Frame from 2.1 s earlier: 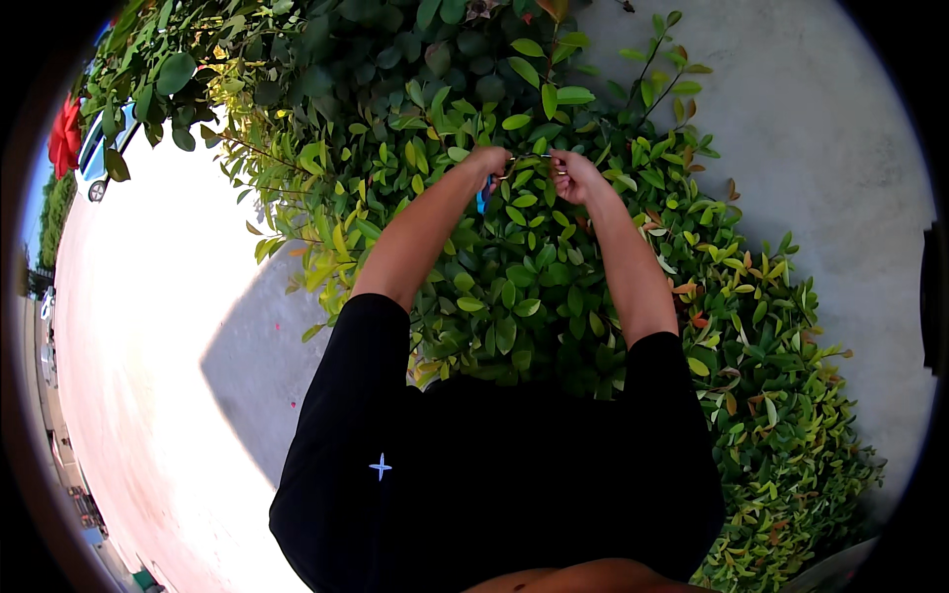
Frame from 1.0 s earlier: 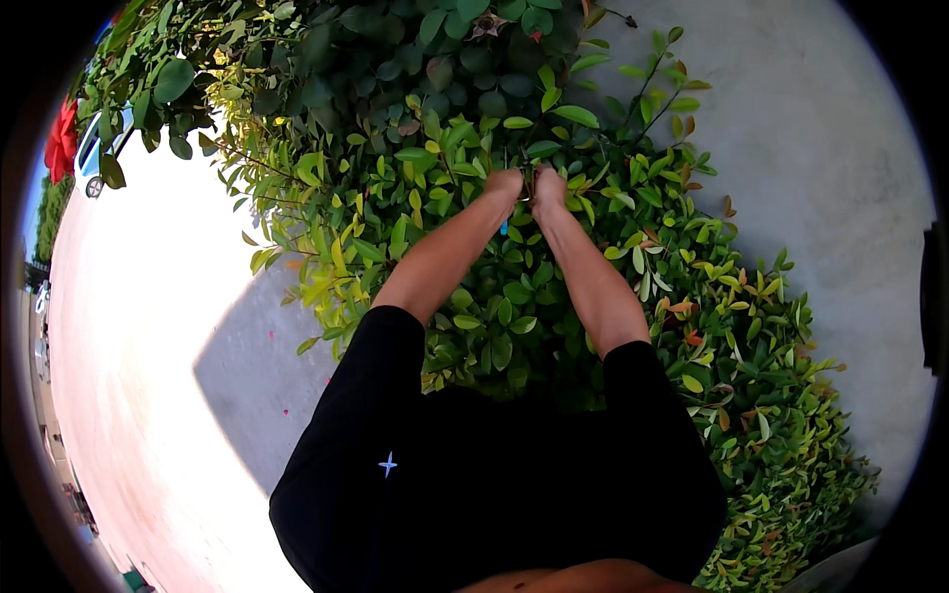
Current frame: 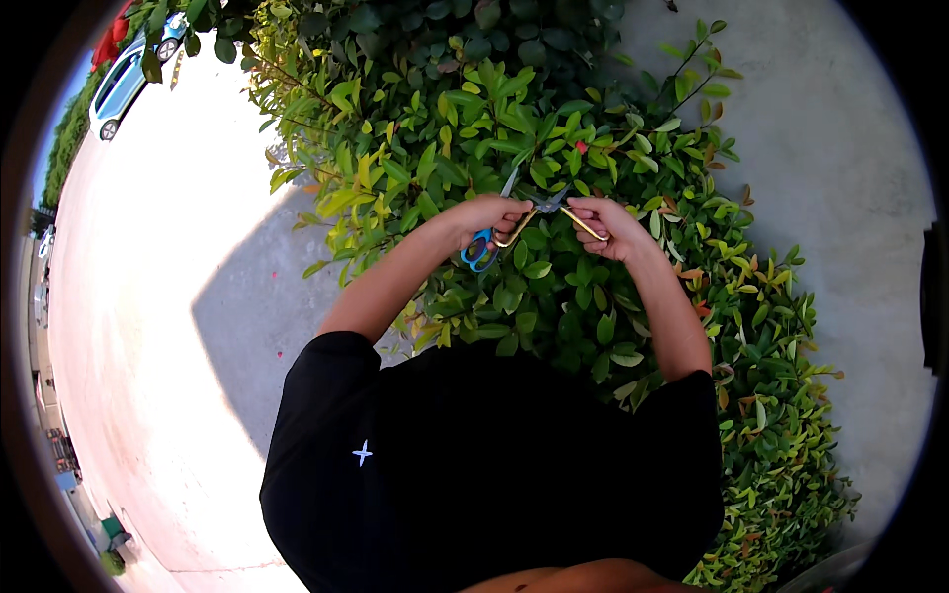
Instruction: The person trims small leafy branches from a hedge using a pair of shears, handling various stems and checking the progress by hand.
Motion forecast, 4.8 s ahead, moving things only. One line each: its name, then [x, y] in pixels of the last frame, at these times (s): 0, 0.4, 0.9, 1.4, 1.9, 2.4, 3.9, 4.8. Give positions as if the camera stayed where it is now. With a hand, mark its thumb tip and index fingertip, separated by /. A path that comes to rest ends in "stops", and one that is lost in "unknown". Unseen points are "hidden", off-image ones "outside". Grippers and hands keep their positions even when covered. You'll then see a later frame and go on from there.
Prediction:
gold-handled shears: [550, 212] [536, 190] [528, 200] [519, 175] [507, 159] [515, 178] [475, 202] [444, 244]
blue-handled scissors: [485, 236] [485, 206] [501, 232] [460, 207] [475, 188] [488, 216] [465, 245] [401, 291]
left hand: [530, 201]/[507, 215] [518, 174]/[510, 187] [522, 180]/[522, 203] [502, 163]/[484, 180] [492, 148]/[491, 161] [502, 159]/[503, 179] [461, 189]/[465, 205] [421, 242]/[408, 267]
right hand: [574, 197]/[596, 214] [549, 180]/[562, 191] [543, 182]/[545, 191] [541, 158]/[560, 175] [516, 142]/[526, 149] [527, 158]/[518, 165] [482, 182]/[478, 193] [458, 224]/[478, 238]

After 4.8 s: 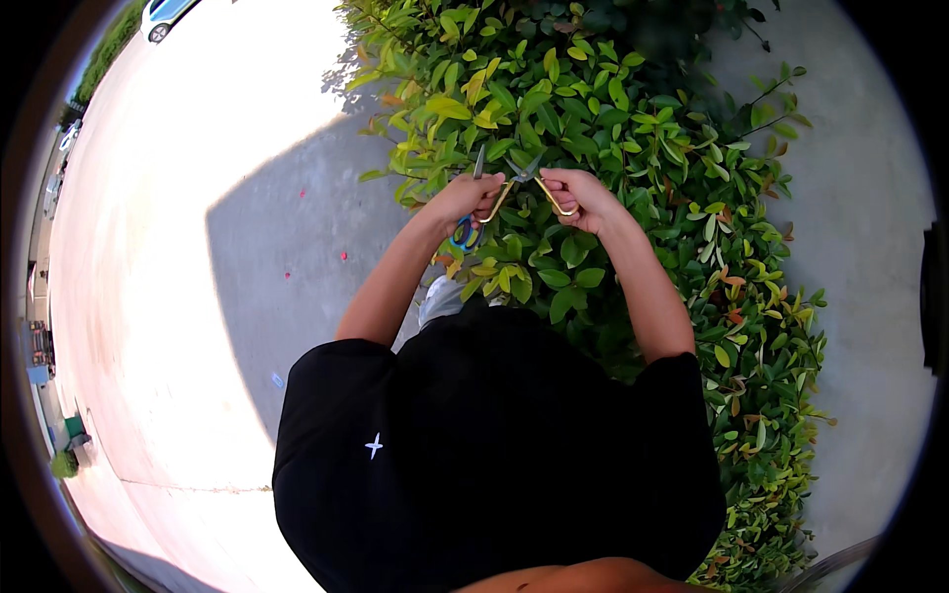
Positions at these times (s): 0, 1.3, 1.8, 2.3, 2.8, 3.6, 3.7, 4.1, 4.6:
gold-handled shears: [526, 182] [519, 232] [478, 261] [478, 227] [461, 248] [482, 145] [472, 152] [432, 236] [419, 228]
blue-handled scissors: [469, 218] [487, 212] [454, 178] [441, 198] [372, 142] [491, 91] [478, 87] [377, 186] [377, 199]
yellow-green leafy sprig: [466, 108] [466, 108] [466, 108] [466, 108] [466, 108] [498, 94] [490, 88] [393, 177] hidden
left hand: [503, 175]/[484, 196] [497, 214]/[489, 221] [460, 185]/[447, 198] [448, 204]/[438, 214] [419, 173]/[414, 152] [484, 95]/[485, 91] [470, 92]/[472, 89] [378, 197]/[375, 188] [409, 178]/[408, 183]
right hand: [544, 168]/[561, 186] [493, 243]/[502, 232] [479, 257]/[469, 256] [464, 201]/[472, 232] [454, 236]/[450, 256] [503, 120]/[477, 141] [486, 126]/[470, 155] [440, 222]/[419, 244] [409, 208]/[411, 238]

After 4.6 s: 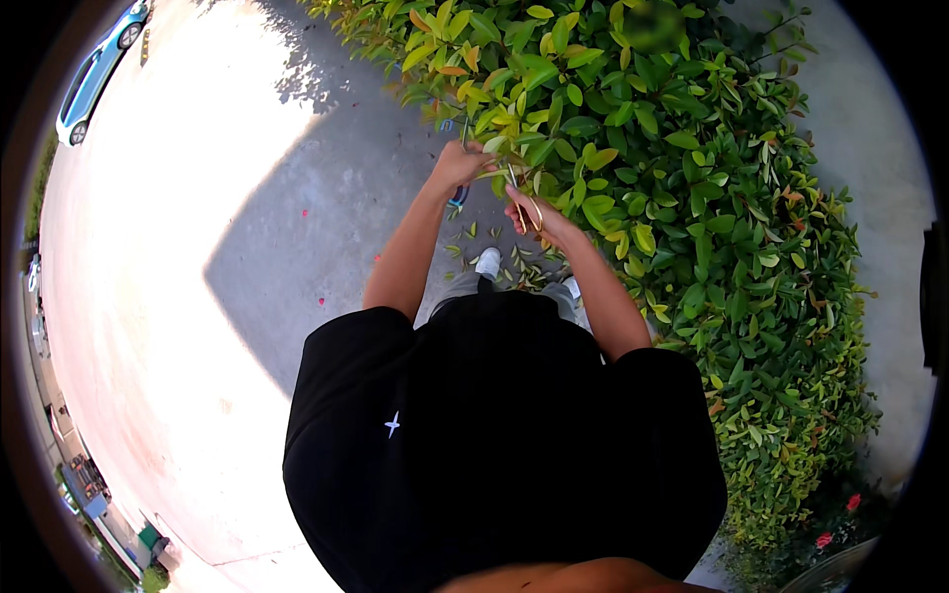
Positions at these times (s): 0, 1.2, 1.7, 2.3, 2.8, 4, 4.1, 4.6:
gold-handled shears: [522, 205] [494, 219] [506, 234] [551, 246] [540, 266] [551, 277] [553, 271] [540, 240]
blue-handled scissors: [460, 184] [439, 223] [416, 184] [519, 185] [507, 209] [503, 223] [501, 219] [495, 219]
left hand: [496, 153]/[489, 158] [454, 186]/[449, 192] [428, 190]/[415, 193] [533, 204]/[522, 212] [514, 220]/[504, 219] [536, 199]/[528, 205] [535, 197]/[527, 203] [534, 204]/[530, 211]
right hand: [509, 186]/[512, 217] [485, 195]/[487, 229] [500, 215]/[503, 246] [545, 226]/[539, 252] [531, 246]/[534, 271] [550, 255]/[540, 274] [549, 251]/[539, 270] [534, 212]/[526, 240]

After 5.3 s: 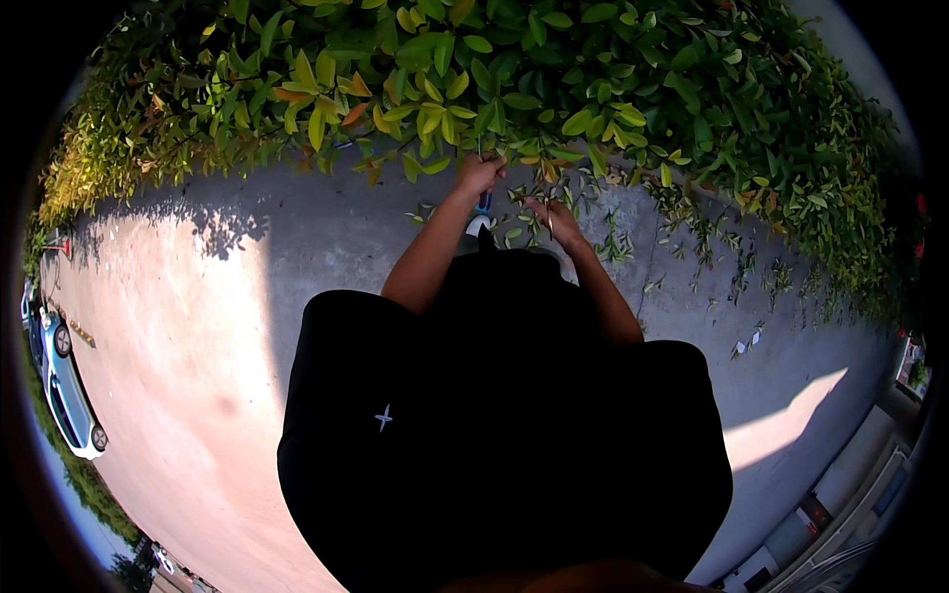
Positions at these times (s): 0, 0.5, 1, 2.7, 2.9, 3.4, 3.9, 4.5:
gold-handled shears: [547, 212] [535, 172] [538, 208] [531, 207] [538, 200] [528, 176] [518, 187] [474, 137]
blue-handled scissors: [483, 197] [484, 196] [486, 197] [479, 198] [478, 205] [473, 213] [470, 216] [459, 220]
left hand: [504, 156]/[504, 167] [505, 155]/[505, 166] [506, 155]/[505, 167] [501, 156]/[498, 170] [499, 168]/[498, 180] [489, 176]/[497, 185] [485, 178]/[490, 186] [464, 184]/[472, 188]
right hand: [526, 199]/[536, 213] [521, 163]/[536, 184] [520, 191]/[531, 202] [518, 183]/[523, 211] [524, 184]/[527, 216] [506, 167]/[526, 194] [499, 182]/[519, 201] [447, 115]/[465, 148]

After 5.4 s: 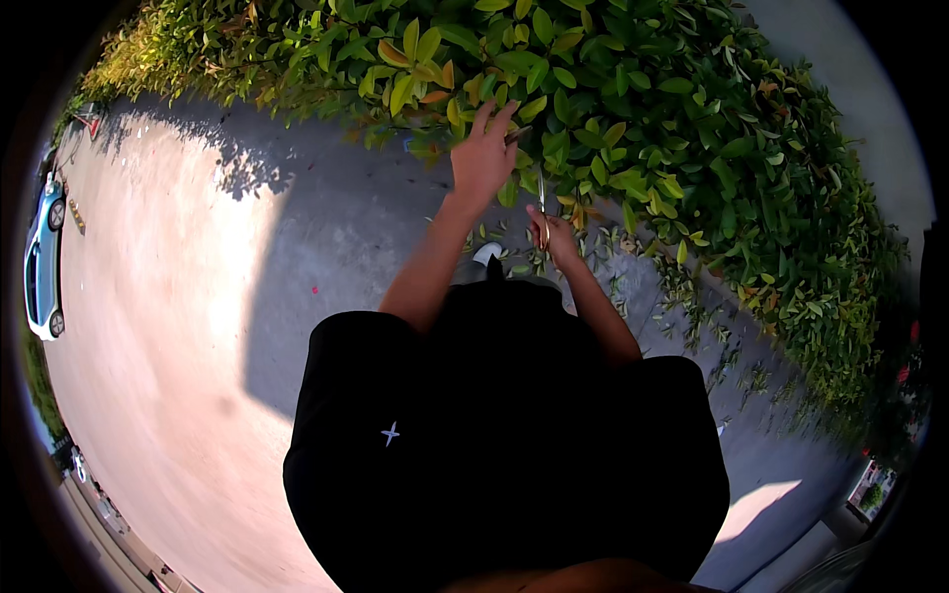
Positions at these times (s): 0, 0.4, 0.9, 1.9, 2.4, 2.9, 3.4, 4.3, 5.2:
gold-handled shears: [543, 216] [548, 227] [537, 210] [554, 183] [577, 230] [596, 236] [598, 227] [571, 220] [555, 239]
blue-handled scissors: [513, 138] [507, 151] [499, 167] [523, 152] [554, 154] [591, 141] [542, 205] [526, 209] [516, 237]
left hand: [513, 135]/[509, 125] [497, 186]/[493, 182] [503, 174]/[499, 156] [534, 151]/[527, 175] [562, 174]/[545, 163] [614, 166]/[592, 163] [565, 178]/[568, 183] [541, 176]/[542, 186] [548, 212]/[543, 218]
right hand: [530, 206]/[533, 231] [535, 242]/[548, 248] [525, 218]/[536, 221] [552, 165]/[536, 179] [573, 221]/[562, 235] [595, 231]/[583, 242] [595, 215]/[586, 237] [558, 216]/[560, 231] [552, 220]/[551, 239]

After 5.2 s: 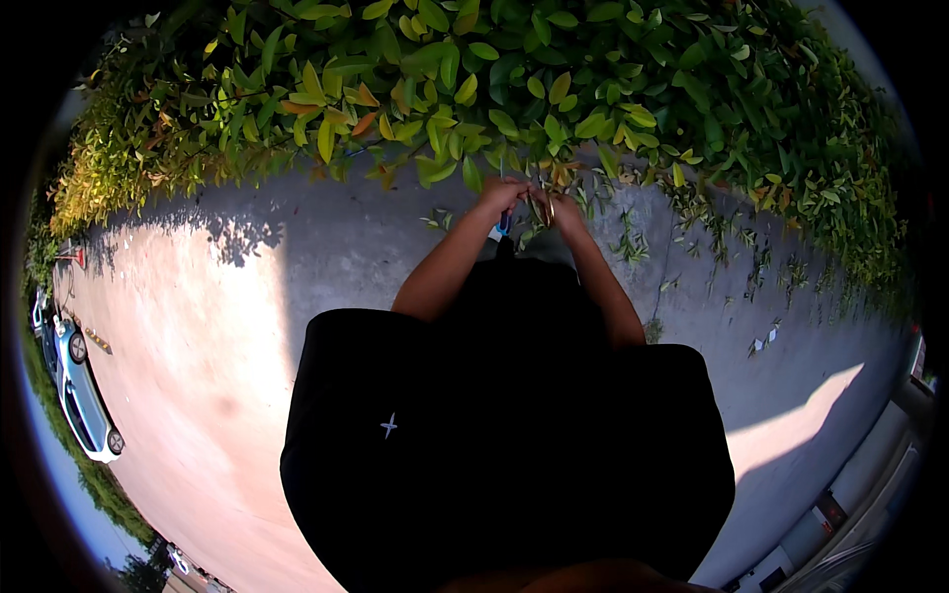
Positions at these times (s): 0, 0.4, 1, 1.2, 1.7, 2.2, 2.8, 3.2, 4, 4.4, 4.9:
gold-handled shears: [543, 206] [581, 213] [586, 167] [593, 182] [613, 178] [604, 176] [562, 193] [558, 206] [497, 115] [482, 106] [477, 134]
blue-handled scissors: [504, 216] [537, 206] [553, 177] [554, 178] [564, 185] [549, 200] [521, 227] [514, 231] [443, 21] [440, 59] [371, 121]
left hand: [526, 181]/[524, 188] [563, 172]/[561, 176] [553, 133]/[555, 139] [555, 136]/[556, 140] [565, 148]/[567, 151] [548, 160]/[552, 166] [524, 185]/[528, 195] [536, 187]/[531, 193] [453, 28]/[437, 37] [447, 58]/[432, 74] [380, 97]/[356, 84]
right hand: [532, 188]/[539, 207] [573, 195]/[565, 218] [581, 145]/[572, 166] [587, 160]/[583, 183] [599, 159]/[608, 177] [591, 170]/[605, 197] [540, 192]/[554, 202] [543, 193]/[554, 216] [490, 86]/[488, 129] [471, 78]/[476, 114] [477, 116]/[471, 152]

